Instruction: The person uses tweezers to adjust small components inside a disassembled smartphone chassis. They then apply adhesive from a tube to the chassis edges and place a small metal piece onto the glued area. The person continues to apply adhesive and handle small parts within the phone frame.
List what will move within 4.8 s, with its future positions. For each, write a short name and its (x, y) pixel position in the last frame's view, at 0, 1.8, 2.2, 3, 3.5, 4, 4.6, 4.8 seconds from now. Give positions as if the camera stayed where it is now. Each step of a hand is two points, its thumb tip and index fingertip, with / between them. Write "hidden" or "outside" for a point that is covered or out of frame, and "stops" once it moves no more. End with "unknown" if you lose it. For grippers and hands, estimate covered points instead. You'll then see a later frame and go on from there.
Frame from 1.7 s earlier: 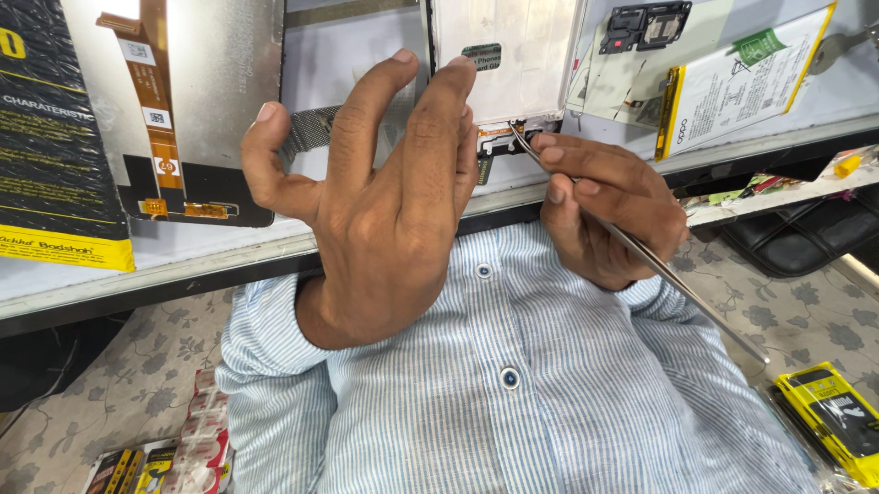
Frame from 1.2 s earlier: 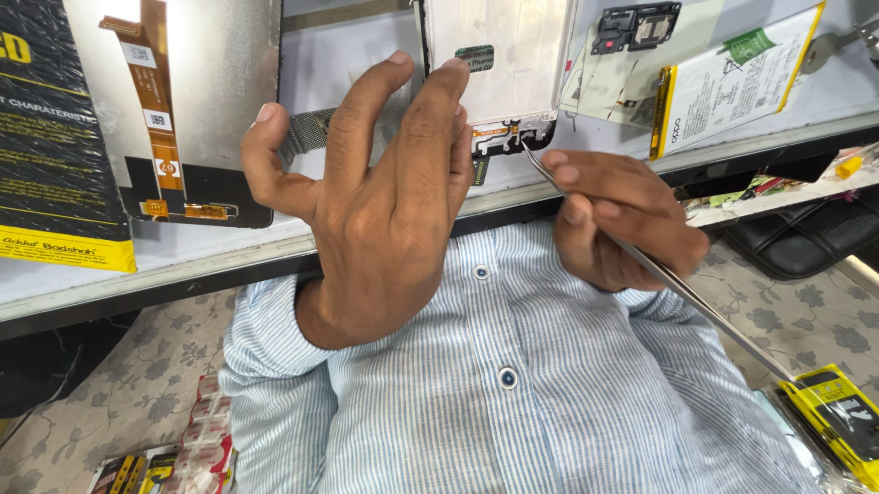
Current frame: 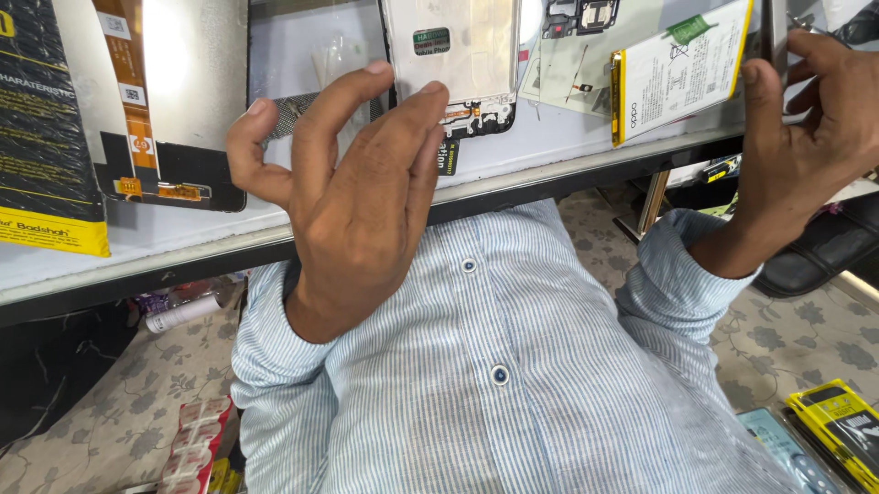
metal tweezers: (777, 36) outside stops
blue adhesive tube: hidden hidden (779, 174) (662, 185) (658, 176) (666, 171) stops
left hand: (433, 130)/(432, 98) (477, 193)/(450, 151) (583, 203)/(612, 155) (476, 170)/(507, 134) (467, 160)/(496, 127) (470, 156)/(499, 121) stops

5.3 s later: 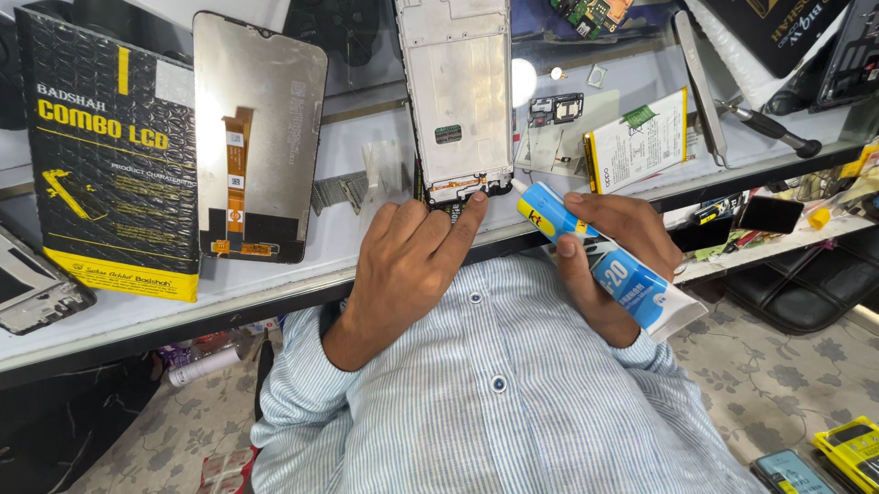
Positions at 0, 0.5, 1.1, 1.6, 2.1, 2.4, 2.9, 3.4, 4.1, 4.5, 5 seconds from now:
blue adhesive tube: (604, 258) (610, 254) (682, 214) (642, 189) (646, 181) (646, 178) (646, 180) (676, 223) hidden hidden hidden
small white tube cap: hidden hidden hidden hidden (527, 299) (546, 279) (549, 274) (532, 270) hidden hidden hidden
left hand: (462, 225)/(480, 196) (461, 225)/(479, 197) (464, 236)/(480, 206) (448, 258)/(451, 213) (528, 313)/(540, 268) (534, 305)/(547, 265) (535, 301)/(544, 263) (533, 297)/(535, 241) (466, 258)/(441, 208) (446, 249)/(421, 209) (441, 249)/(417, 211)
right hand: (561, 230)/(578, 203) (561, 225)/(575, 196) (723, 202)/(659, 184) (676, 155)/(625, 188) (664, 143)/(613, 195) (660, 145)/(611, 195) (659, 149)/(609, 197) (649, 214)/(605, 225) (749, 75)/(729, 63) (678, 105)/(679, 83) (584, 116)/(586, 84)

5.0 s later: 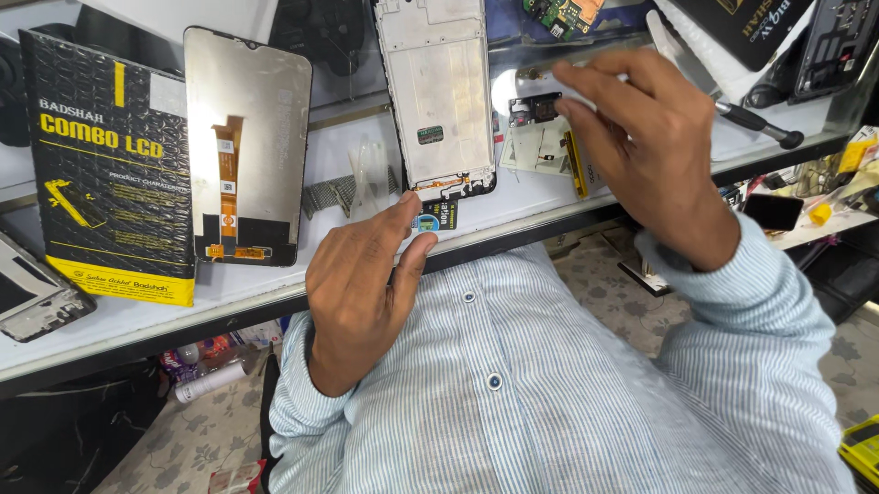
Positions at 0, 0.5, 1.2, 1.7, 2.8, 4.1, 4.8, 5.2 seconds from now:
small round metal component: (533, 73) (527, 76) (530, 219) (517, 229) (484, 181) (494, 179) stops
left hand: (432, 240)/(408, 201) (427, 242)/(404, 207) (534, 263)/(521, 219) (515, 243)/(506, 221) (471, 209)/(472, 191) (476, 189)/(482, 167) (480, 190)/(480, 171) (485, 184)/(480, 167)
right hand: (567, 107)/(566, 76) (542, 82)/(542, 73) (542, 213)/(540, 204) (524, 227)/(534, 217) (495, 190)/(498, 181) (504, 182)/(508, 171) stops

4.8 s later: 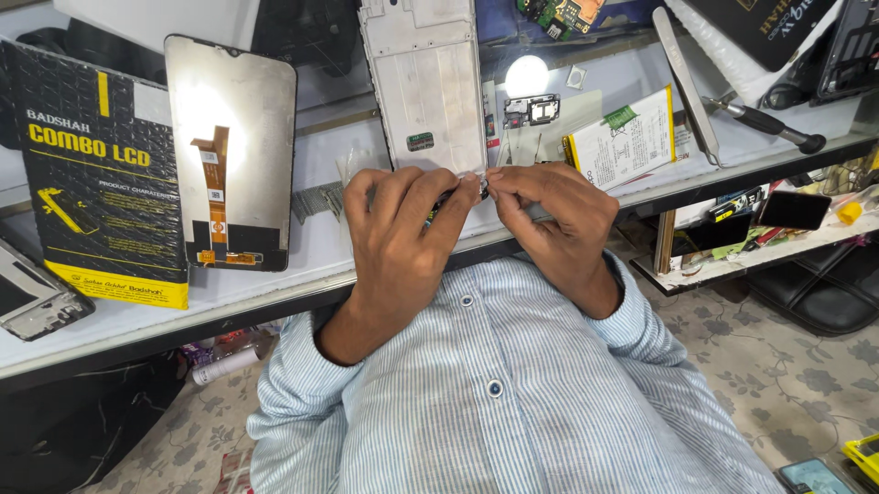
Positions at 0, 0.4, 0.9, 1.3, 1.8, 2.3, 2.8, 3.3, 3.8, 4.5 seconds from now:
left hand: (470, 198)/(468, 179) (475, 190)/(469, 173) (478, 184)/(471, 174) (473, 190)/(477, 179) (449, 219)/(441, 209) (438, 220)/(433, 208) (439, 221)/(439, 205) (439, 219)/(436, 207) (457, 208)/(458, 190) (457, 197)/(460, 183)
right hand: (498, 189)/(498, 176) (497, 185)/(498, 174) (497, 186)/(497, 173) (504, 186)/(499, 172) (498, 198)/(496, 185) (481, 192)/(478, 176) (485, 191)/(484, 173) (485, 197)/(484, 175) (487, 197)/(479, 178) (491, 191)/(488, 172)

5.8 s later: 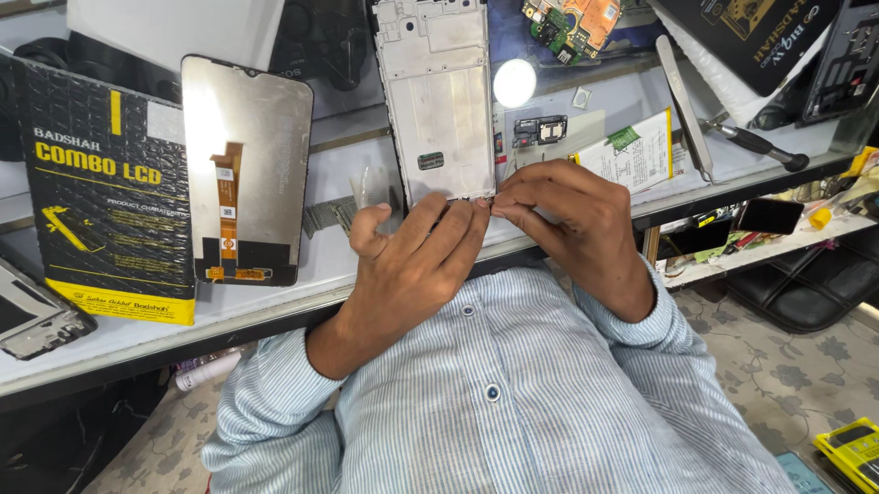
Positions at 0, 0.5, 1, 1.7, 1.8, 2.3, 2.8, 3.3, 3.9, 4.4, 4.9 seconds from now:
thin small flex strip: (538, 175) (538, 175) (538, 175) (538, 175) (538, 175) (538, 175) (535, 177) (537, 226) (470, 267) (470, 279) (499, 217)
silver smartphone chassis with orange flex cable: (435, 110) (435, 110) (435, 110) (435, 110) (435, 110) (435, 110) (435, 110) (435, 110) (435, 110) (435, 110) (425, 125)
left hand: (476, 221)/(477, 210) (476, 224)/(477, 218) (448, 275)/(449, 262) (489, 356)/(494, 349) (487, 350)/(497, 342) (457, 332)/(464, 319) (428, 320)/(427, 305) (429, 305)/(426, 287) (459, 274)/(450, 253) (478, 301)/(483, 299) (419, 190)/(371, 158)
right hand: (499, 210)/(500, 192) (494, 208)/(500, 199) (551, 214)/(544, 198) (477, 337)/(471, 303) (475, 335)/(469, 310) (555, 215)/(556, 195) (543, 192)/(541, 177) (550, 215)/(588, 203) (495, 263)/(524, 247) (498, 268)/(504, 253) (523, 212)/(530, 195)

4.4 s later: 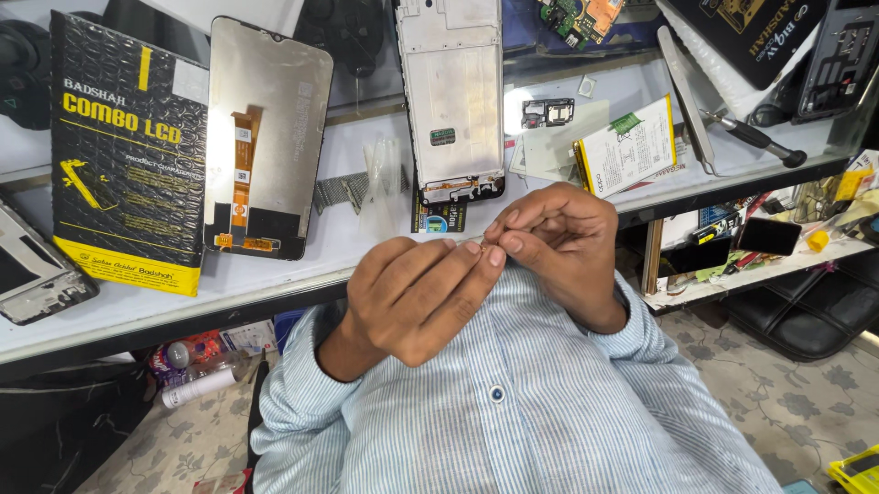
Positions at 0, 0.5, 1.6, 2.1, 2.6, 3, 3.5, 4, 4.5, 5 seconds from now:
thin small flex strip: (483, 243) (512, 189) (474, 208) (479, 220) (465, 232) (460, 227) (477, 227) (478, 239) (470, 257) hidden
silver smartphone chassis with orange flex cable: (450, 89) (446, 93) (444, 118) stops
left hand: (491, 260)/(498, 253) (438, 150)/(394, 115) (452, 206)/(436, 172) (449, 230)/(438, 179) (451, 240)/(426, 178) (454, 242)/(413, 183) (465, 284)/(441, 276) (460, 303)/(449, 290) (454, 310)/(443, 299) (464, 335)/(468, 349)
right hand: (510, 235)/(517, 221) (537, 182)/(544, 165) (514, 222)/(521, 198) (518, 233)/(517, 206) (479, 233)/(480, 215) (476, 229)/(477, 212) (501, 258)/(506, 227) (486, 264)/(516, 239) (489, 273)/(525, 251) (518, 273)/(552, 251)

